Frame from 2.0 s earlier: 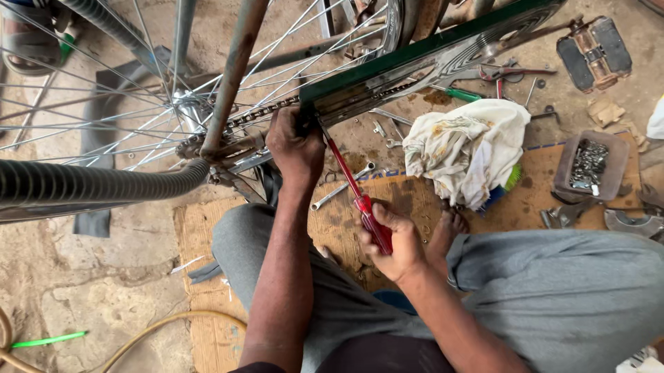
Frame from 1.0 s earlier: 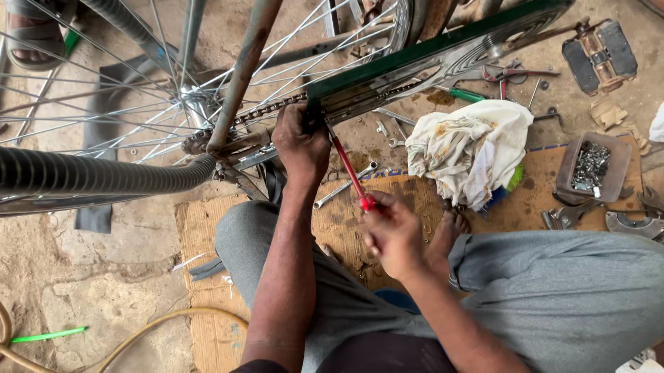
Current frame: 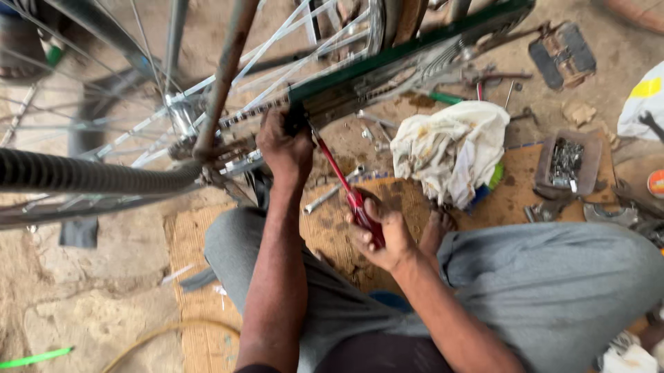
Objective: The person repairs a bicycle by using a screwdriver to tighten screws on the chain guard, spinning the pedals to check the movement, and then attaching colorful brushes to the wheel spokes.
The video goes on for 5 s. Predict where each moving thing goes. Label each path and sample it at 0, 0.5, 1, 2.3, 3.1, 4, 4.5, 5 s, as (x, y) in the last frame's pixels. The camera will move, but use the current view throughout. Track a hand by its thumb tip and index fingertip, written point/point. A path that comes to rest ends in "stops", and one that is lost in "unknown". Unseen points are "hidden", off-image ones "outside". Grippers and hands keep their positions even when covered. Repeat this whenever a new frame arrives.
left hand: (303, 114)/(297, 116) (301, 116)/(295, 114) (300, 117)/(294, 117) (304, 120)/(300, 114) (304, 123)/(299, 119) (297, 138)/(283, 127) (304, 147)/(289, 131) (304, 134)/(299, 127)
right hand: (365, 203)/(351, 199) (365, 203)/(349, 196) (372, 203)/(350, 200) (366, 210)/(354, 200) (359, 210)/(335, 207) (358, 208)/(346, 198) (357, 221)/(362, 199) (356, 221)/(362, 205)

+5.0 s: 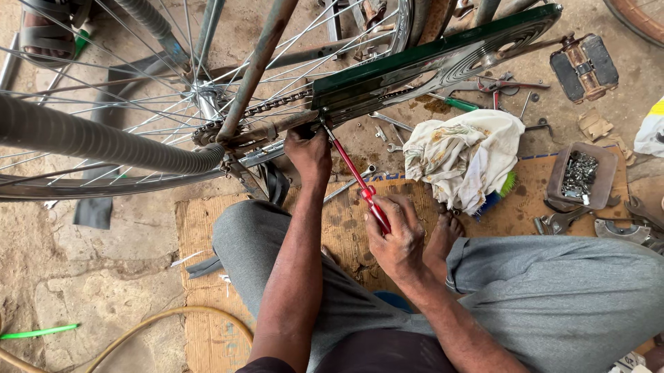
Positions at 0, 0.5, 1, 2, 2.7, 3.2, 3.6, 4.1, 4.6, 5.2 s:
right hand: (370, 215)/(378, 199) (386, 199)/(377, 198) (371, 205)/(371, 197) (365, 199)/(364, 194) (363, 210)/(372, 196) (373, 211)/(380, 191) (373, 213)/(381, 191) (384, 207)/(369, 194) (389, 203)/(367, 204) (383, 205)/(369, 204)

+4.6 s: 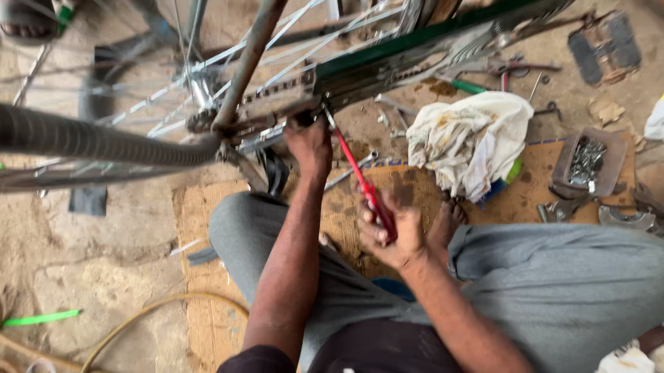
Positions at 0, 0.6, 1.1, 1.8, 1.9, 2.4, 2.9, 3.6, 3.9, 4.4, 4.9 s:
red-handled screwdriver: (362, 179) (362, 176) (363, 175) (358, 170) (355, 173) (357, 171) (358, 174) (354, 173) (357, 178) (360, 183) (355, 202)
left hand: (319, 117)/(315, 113) (321, 117)/(318, 111) (318, 115)/(313, 108) (317, 116)/(310, 107) (318, 116)/(313, 111) (318, 120)/(312, 113) (314, 119)/(310, 113) (313, 123)/(302, 112) (314, 120)/(312, 115) (314, 121)/(303, 113) (310, 136)/(293, 120)
right hand: (388, 193)/(365, 194) (382, 194)/(367, 194) (390, 187)/(369, 190) (381, 189)/(365, 184) (369, 196)/(372, 183) (363, 201)/(364, 189) (368, 190)/(367, 185) (358, 200)/(365, 180) (373, 197)/(362, 186) (355, 211)/(358, 193) (397, 166)/(400, 160)

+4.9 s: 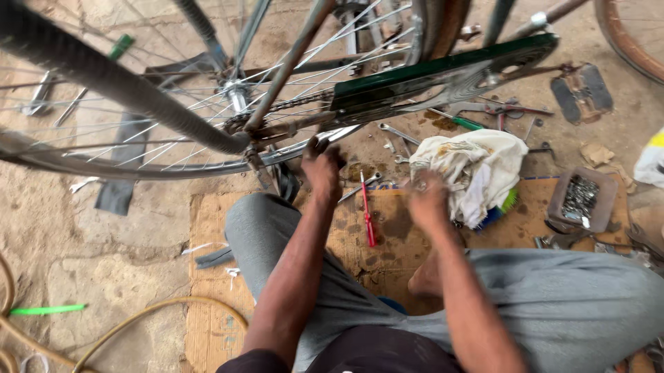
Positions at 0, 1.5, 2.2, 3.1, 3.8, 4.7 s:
bicycle with green chain guard: (368, 88) (365, 88) (357, 85) (355, 85) (380, 83) (380, 83)
bicycle pedal and crank: (581, 93) (493, 127) (507, 107) (465, 138) (587, 74) (563, 66)
left hand: (332, 149)/(318, 134) (136, 112)/(107, 126) (153, 96)/(88, 93) (161, 96)/(132, 99) (480, 171)/(496, 131) (457, 154)/(479, 139)
right hand: (410, 182)/(413, 177) (476, 149)/(489, 139) (458, 127)/(466, 115) (443, 154)/(456, 153) (489, 115)/(465, 120) (497, 102)/(477, 92)

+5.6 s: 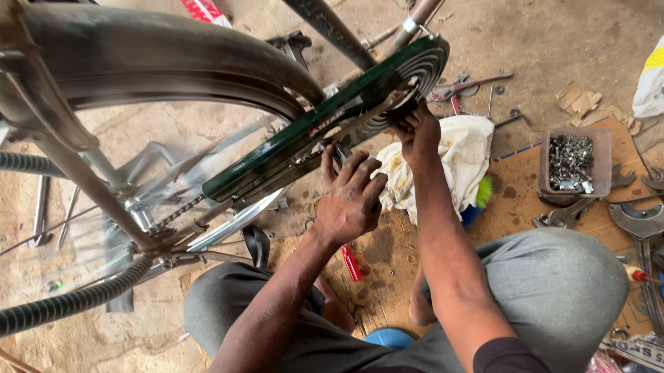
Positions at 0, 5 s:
bicycle pedal and crank: (338, 157) (515, 43)
right hand: (427, 96)/(407, 96) (502, 69)/(516, 51)

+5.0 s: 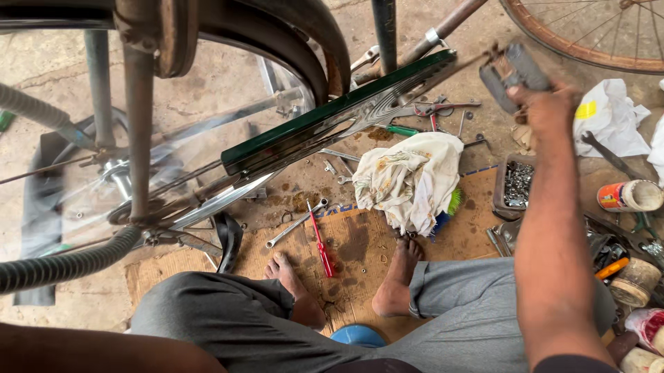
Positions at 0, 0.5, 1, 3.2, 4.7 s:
bicycle with green chain guard: hidden hidden (267, 142) (278, 158) (278, 158)
bicycle pedal and crank: (515, 78) (359, 172) (362, 164) (386, 155) (386, 155)
multicolored bristle spoke brush: (448, 209) (448, 209) (448, 209) (496, 225) (210, 300)
right hand: (506, 95)/(515, 84) (361, 183)/(368, 183) (359, 171)/(364, 164) (478, 217)/(490, 206) (303, 251)/(299, 237)

